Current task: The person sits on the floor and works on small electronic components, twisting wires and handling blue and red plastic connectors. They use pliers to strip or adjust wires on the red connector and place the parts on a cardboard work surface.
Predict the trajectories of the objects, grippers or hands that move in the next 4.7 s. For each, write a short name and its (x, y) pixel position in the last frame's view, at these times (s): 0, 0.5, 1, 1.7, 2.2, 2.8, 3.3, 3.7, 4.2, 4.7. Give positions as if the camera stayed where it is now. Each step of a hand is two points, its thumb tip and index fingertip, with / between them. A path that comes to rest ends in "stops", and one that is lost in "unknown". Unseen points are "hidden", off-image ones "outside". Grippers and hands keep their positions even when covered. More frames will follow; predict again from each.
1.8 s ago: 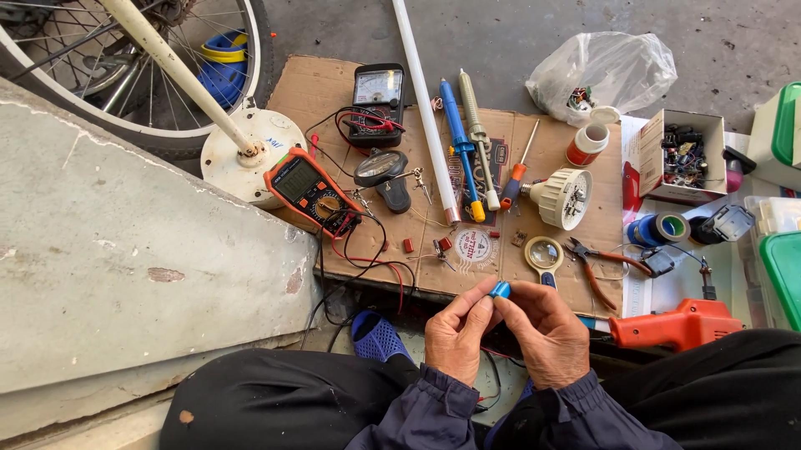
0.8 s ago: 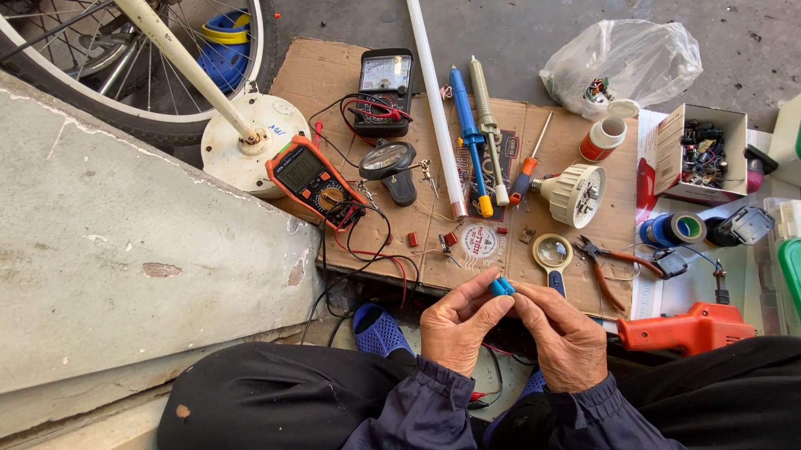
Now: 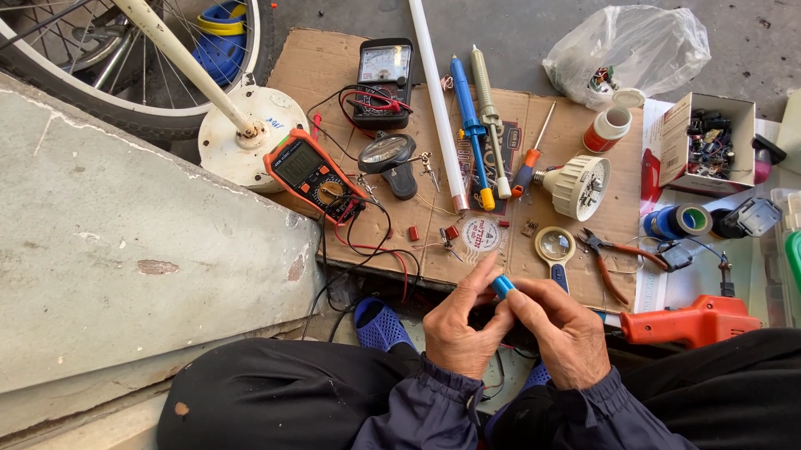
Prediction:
pair of blue capacitors: (503, 286) (515, 293) (524, 285) (510, 296) (504, 294) (502, 294) (500, 297) (499, 295) (496, 290) (486, 284)
left hand: (508, 296)/(492, 257) (520, 295)/(510, 271) (513, 304)/(514, 275) (497, 294)/(506, 287) (489, 291)/(500, 285) (491, 292)/(493, 282) (487, 292)/(491, 285) (487, 289)/(494, 284) (485, 288)/(488, 281) (475, 280)/(479, 276)
right hand: (516, 299)/(505, 282) (507, 303)/(505, 291) (522, 298)/(532, 278) (508, 307)/(511, 284) (510, 313)/(521, 282) (510, 312)/(515, 293) (514, 310)/(513, 295) (518, 310)/(516, 293) (519, 298)/(513, 302) (518, 297)/(506, 295)

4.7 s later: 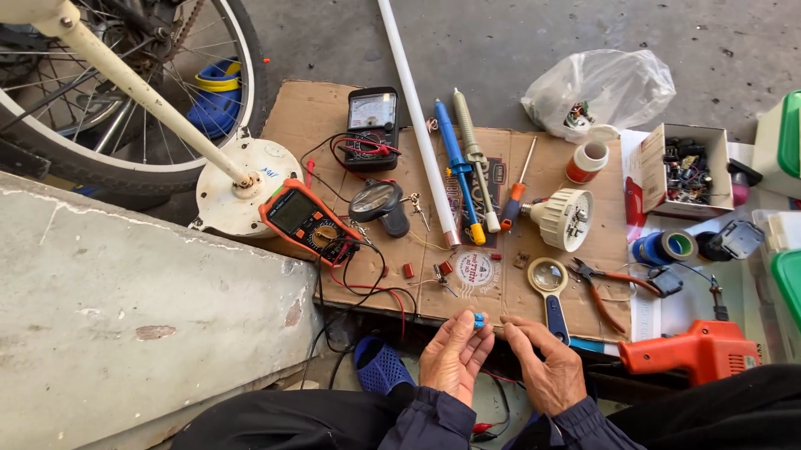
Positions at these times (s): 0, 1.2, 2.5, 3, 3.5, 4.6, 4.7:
pair of blue capacitors: (478, 321) (475, 263) hidden hidden (481, 275) stops
red film capacitor: (408, 270) (407, 271) (404, 317) (408, 312) (466, 329) stops
red film capacitor: (444, 267) (444, 267) (446, 265) (457, 288) (474, 324) (475, 333) (477, 332)
left hand: (468, 318)/(472, 312) (419, 272)/(404, 263) (402, 325)/(397, 308) (405, 319)/(401, 300) (456, 334)/(465, 318) stops
right hand: (511, 332)/(500, 330) (474, 273)/(480, 261) (454, 271)/(448, 254) (471, 272)/(475, 257) (486, 342)/(478, 316) (492, 344)/(484, 325) (493, 343)/(488, 327)

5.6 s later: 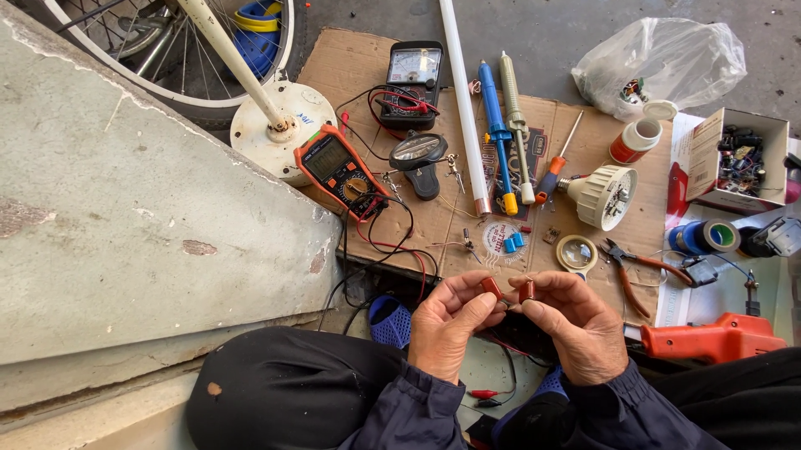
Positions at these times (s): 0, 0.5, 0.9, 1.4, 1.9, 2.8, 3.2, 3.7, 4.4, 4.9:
red film capacitor: (491, 288) (482, 282) (479, 283) (478, 283) (477, 282) (472, 278) (468, 279) (443, 272) (490, 278) (537, 284)
red film capacitor: (526, 291) (513, 295) (510, 295) (508, 295) (504, 296) (501, 300) (497, 297) (508, 288) (524, 285) (558, 284)
left hand: (491, 298)/(488, 278) (487, 296)/(481, 271) (490, 297)/(475, 274) (489, 296)/(473, 275) (487, 294)/(471, 275) (478, 289)/(470, 266) (472, 286)/(467, 269) (453, 275)/(446, 270) (423, 242)/(413, 234) (532, 282)/(533, 265)
right hand: (529, 309)/(530, 285) (514, 311)/(515, 289) (512, 311)/(514, 291) (509, 312)/(511, 292) (507, 315)/(510, 294) (502, 318)/(503, 299) (500, 315)/(498, 293) (507, 305)/(510, 290) (522, 295)/(523, 288) (559, 303)/(560, 278)

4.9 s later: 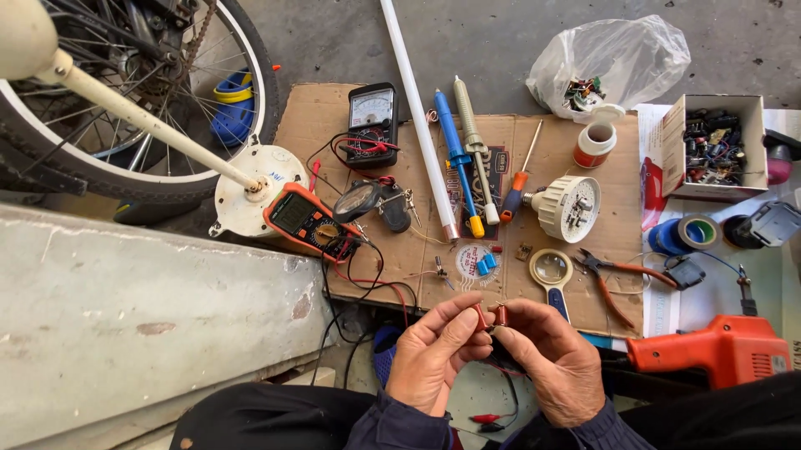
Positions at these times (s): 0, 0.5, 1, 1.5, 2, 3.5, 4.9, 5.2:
red film capacitor: (479, 318) (471, 346) (451, 336) (439, 325) stops
red film capacitor: (501, 315) (482, 349) (456, 334) (445, 321) stops
left hand: (470, 317)/(478, 297) (461, 350)/(475, 321) (443, 343)/(452, 317) (429, 334)/(437, 312) (431, 330)/(437, 311) (428, 331)/(446, 310) (429, 329)/(433, 312) (430, 329)/(436, 312)
right hand: (502, 335)/(503, 309) (489, 370)/(484, 334) (464, 358)/(457, 317) (446, 340)/(443, 308) (447, 333)/(445, 313) (454, 333)/(450, 309) (455, 333)/(451, 324) (452, 335)/(452, 326)

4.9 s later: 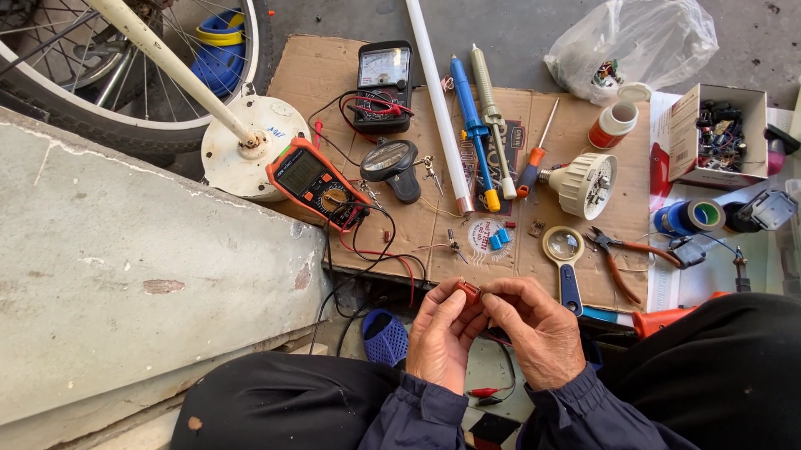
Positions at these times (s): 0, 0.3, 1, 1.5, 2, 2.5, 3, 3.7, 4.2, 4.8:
red film capacitor: (466, 291) (468, 292) (469, 297) (468, 293) (485, 298) (468, 291) (476, 294) (482, 297) (488, 301) (488, 304)
red film capacitor: (472, 289) (474, 290) (476, 296) (475, 289) (490, 295) (474, 286) (482, 288) (488, 292) (494, 296) (496, 299)
left hand: (460, 297)/(459, 282) (461, 298)/(462, 282) (462, 298)/(468, 289) (466, 298)/(466, 284) (489, 308)/(482, 292) (466, 296)/(462, 287) (475, 303)/(468, 290) (480, 310)/(471, 295) (484, 315)/(476, 302) (486, 314)/(476, 302)
right hand: (490, 301)/(484, 292) (487, 303)/(485, 294) (488, 304)/(485, 296) (500, 297)/(492, 286) (505, 302)/(498, 286) (519, 290)/(506, 281) (498, 305)/(493, 288) (511, 299)/(500, 290) (513, 299)/(504, 298) (512, 298)/(501, 300)

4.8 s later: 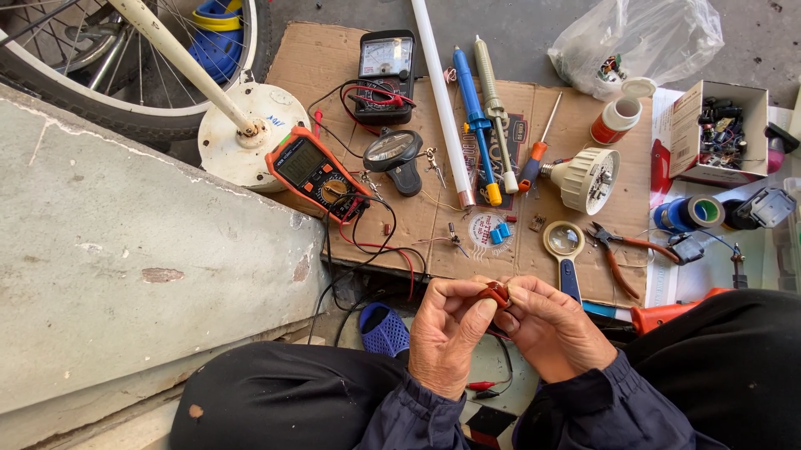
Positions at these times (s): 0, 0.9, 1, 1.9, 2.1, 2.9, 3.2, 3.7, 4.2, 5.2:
red film capacitor: (492, 296) (484, 289) (484, 291) (493, 293) (499, 296) (507, 303) (508, 304) (513, 302) (503, 304) (488, 297)
red film capacitor: (499, 291) (490, 286) (491, 287) (500, 290) (507, 294) (512, 299) (513, 299) (518, 300) (510, 300) (498, 294)
left hand: (490, 306)/(480, 293) (475, 296)/(482, 276) (476, 295)/(485, 276) (485, 299)/(488, 276) (503, 306)/(496, 286) (511, 313)/(502, 293) (510, 309)/(506, 296) (516, 313)/(511, 295) (488, 305)/(493, 289) (477, 298)/(486, 284)
right hand: (515, 291)/(504, 293) (508, 289)/(508, 296) (507, 289)/(507, 292) (524, 290)/(514, 288) (528, 286)/(512, 279) (528, 293)/(516, 290) (527, 291)/(515, 290) (528, 290)/(522, 291) (529, 292)/(515, 285) (594, 289)/(602, 266)

